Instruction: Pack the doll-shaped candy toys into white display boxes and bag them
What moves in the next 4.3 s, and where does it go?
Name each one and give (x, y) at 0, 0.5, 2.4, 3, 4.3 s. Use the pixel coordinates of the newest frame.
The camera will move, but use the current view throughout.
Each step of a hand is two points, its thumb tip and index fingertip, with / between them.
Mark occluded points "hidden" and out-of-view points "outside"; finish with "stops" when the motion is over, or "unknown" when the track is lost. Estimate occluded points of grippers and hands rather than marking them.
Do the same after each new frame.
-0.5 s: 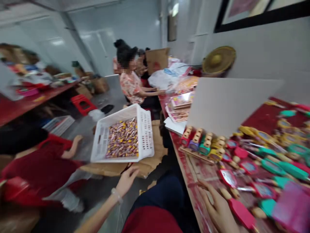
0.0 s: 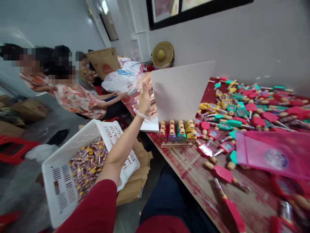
printed candy display box: (179, 109) (183, 143) (176, 135) (224, 192) (210, 166)
clear plastic bag: hidden hidden hidden (174, 121) (173, 85)
left hand: (143, 83)/(155, 79) (166, 161)/(161, 152) (159, 140)/(158, 141) (204, 199)/(203, 194) (168, 69)/(167, 75)

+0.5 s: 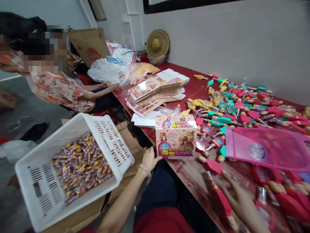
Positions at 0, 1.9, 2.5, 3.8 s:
printed candy display box: (176, 137) (170, 130) (215, 182) (205, 160)
clear plastic bag: hidden hidden (168, 116) (172, 77)
left hand: (160, 156)/(155, 147) (154, 135)/(153, 136) (198, 190)/(196, 185) (168, 58)/(167, 65)

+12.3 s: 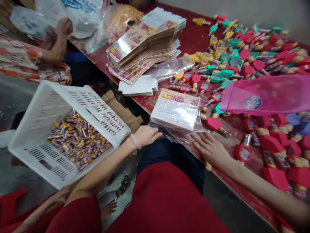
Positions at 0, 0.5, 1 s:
clear plastic bag: (175, 121) (173, 129) (171, 130)
left hand: (161, 137)/(155, 141) (142, 143)/(142, 146) (134, 138)/(140, 146)
right hand: (200, 152)/(190, 148) (151, 148)/(151, 147) (138, 146)/(139, 146)

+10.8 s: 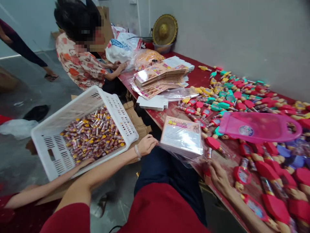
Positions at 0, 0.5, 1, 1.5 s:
printed candy display box: (182, 136) (180, 138) (215, 137) outside
clear plastic bag: (182, 142) (182, 140) (224, 140) outside
left hand: (156, 143)/(159, 145) (154, 134)/(154, 140) unknown
right hand: (208, 164)/(204, 162) (210, 154)/(206, 158) unknown

